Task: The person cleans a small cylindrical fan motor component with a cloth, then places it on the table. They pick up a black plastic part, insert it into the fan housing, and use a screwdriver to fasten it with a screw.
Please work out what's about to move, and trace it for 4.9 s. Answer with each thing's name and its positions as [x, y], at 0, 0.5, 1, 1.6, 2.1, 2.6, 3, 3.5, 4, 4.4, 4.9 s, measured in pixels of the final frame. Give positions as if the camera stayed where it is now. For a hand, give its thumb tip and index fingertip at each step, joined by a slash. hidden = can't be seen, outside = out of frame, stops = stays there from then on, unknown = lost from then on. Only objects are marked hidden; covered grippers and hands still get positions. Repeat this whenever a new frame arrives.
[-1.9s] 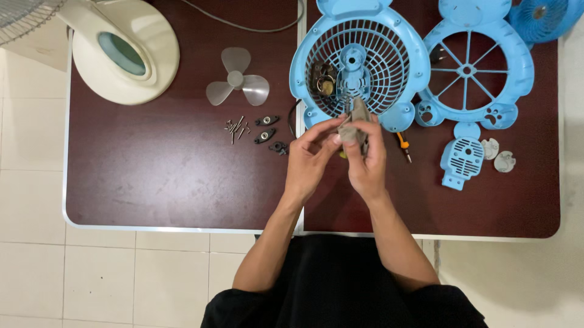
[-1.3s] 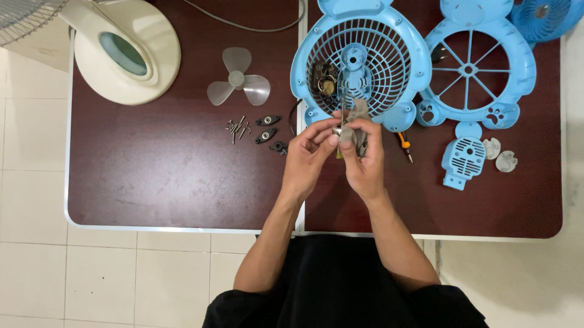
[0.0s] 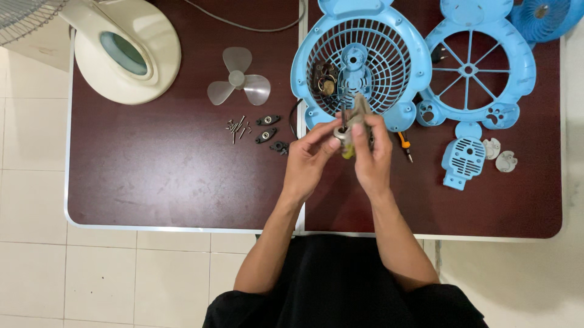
right hand: [357, 126]/[352, 123] [358, 125]/[358, 117] [360, 126]/[355, 125] [345, 138]/[349, 128] [341, 141]/[353, 125] [346, 132]/[350, 125] [346, 136]/[351, 124] [364, 124]/[356, 119] [360, 125]/[355, 121] [348, 133]/[355, 122] [360, 125]/[364, 119]

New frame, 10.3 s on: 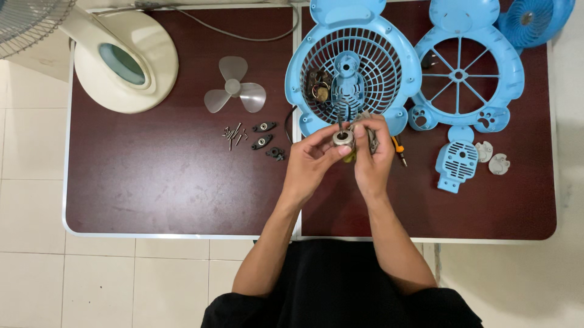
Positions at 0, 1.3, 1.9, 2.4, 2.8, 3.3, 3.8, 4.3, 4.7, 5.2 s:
left hand: [346, 147]/[346, 124] [341, 147]/[342, 127] [336, 138]/[338, 124] [341, 145]/[340, 125] [336, 139]/[338, 122] [339, 144]/[341, 124] [340, 142]/[343, 128] [342, 145]/[346, 127] [339, 139]/[343, 137] [340, 144]/[329, 135]
right hand: [357, 127]/[356, 129] [355, 131]/[356, 131] [346, 138]/[351, 133] [349, 140]/[363, 123] [353, 138]/[356, 129] [344, 143]/[351, 132] [354, 136]/[359, 128] [356, 134]/[357, 128] [336, 153]/[348, 128] [356, 137]/[352, 127]

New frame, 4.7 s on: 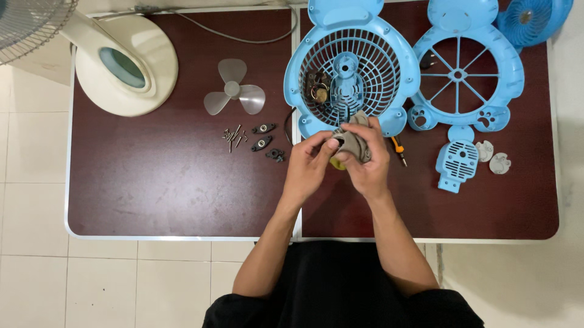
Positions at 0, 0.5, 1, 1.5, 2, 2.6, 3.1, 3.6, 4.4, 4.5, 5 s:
silver cylindrical motor rotor with shaft: [336, 141] [346, 131] [342, 133] [346, 141] [341, 140] [340, 139] [345, 139] [345, 135] [347, 134] [349, 134] [343, 138]
grey and yellow cloth: [354, 141] [352, 141] [354, 137] [366, 138] [353, 137] [353, 138] [355, 134] [362, 134] stops
left hand: [337, 140]/[341, 138] [338, 145]/[327, 136] [333, 150]/[334, 124] [344, 152]/[346, 135] [338, 150]/[335, 127] [337, 147]/[333, 128] [342, 150]/[340, 127] [339, 145]/[338, 127] [332, 140]/[336, 125] [333, 139]/[337, 126] [344, 148]/[341, 122]
right hand: [334, 154]/[346, 128] [354, 137]/[349, 128] [340, 136]/[344, 128] [356, 128]/[370, 121] [342, 133]/[344, 126] [342, 132]/[341, 126] [353, 124]/[347, 129] [357, 125]/[351, 125] [358, 122]/[352, 121] [361, 123]/[357, 118] [345, 132]/[350, 126]

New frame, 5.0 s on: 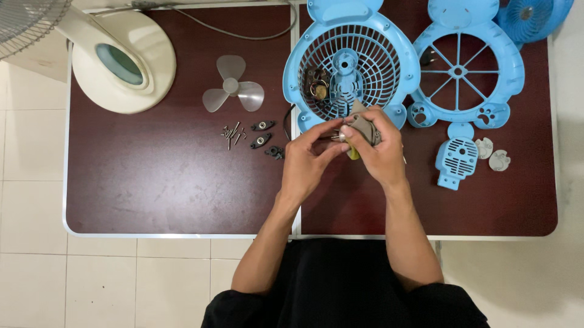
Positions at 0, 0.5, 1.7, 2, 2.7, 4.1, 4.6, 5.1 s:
grey and yellow cloth: [361, 129] [358, 130] [361, 137] [367, 131] [358, 137] [359, 134] [348, 129] [356, 132]
left hand: [345, 146]/[342, 120] [346, 153]/[342, 116] [343, 155]/[344, 133] [339, 153]/[336, 128] [339, 146]/[336, 121] [347, 149]/[345, 119] [340, 148]/[338, 127] [342, 153]/[342, 130]
right hand: [346, 130]/[351, 123] [348, 123]/[354, 129] [360, 128]/[355, 133] [368, 122]/[377, 118] [355, 127]/[355, 128] [345, 134]/[359, 133] [348, 136]/[346, 128] [362, 133]/[353, 125]

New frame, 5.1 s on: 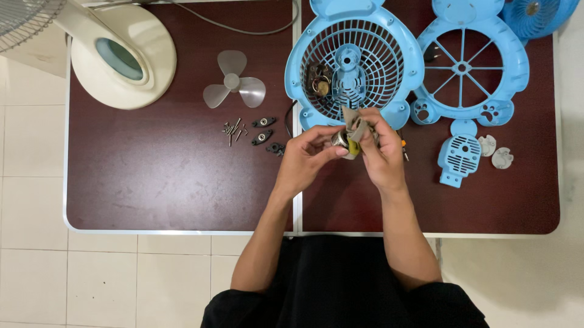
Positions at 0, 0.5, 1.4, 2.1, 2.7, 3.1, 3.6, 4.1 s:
silver cylindrical motor rotor with shaft: [340, 140] [332, 137] [327, 131] [329, 129] [335, 132] [336, 134] [337, 136] [342, 134]
left hand: [343, 152]/[343, 129] [340, 148]/[334, 125] [336, 143]/[327, 118] [335, 142]/[331, 115] [340, 146]/[336, 116] [341, 148]/[336, 118] [343, 149]/[339, 123] [345, 146]/[342, 123]
right hand: [364, 132]/[354, 123] [347, 133]/[350, 125] [353, 125]/[358, 119] [348, 123]/[348, 117] [351, 123]/[352, 120] [348, 129]/[344, 122] [344, 130]/[353, 128] [351, 128]/[353, 127]

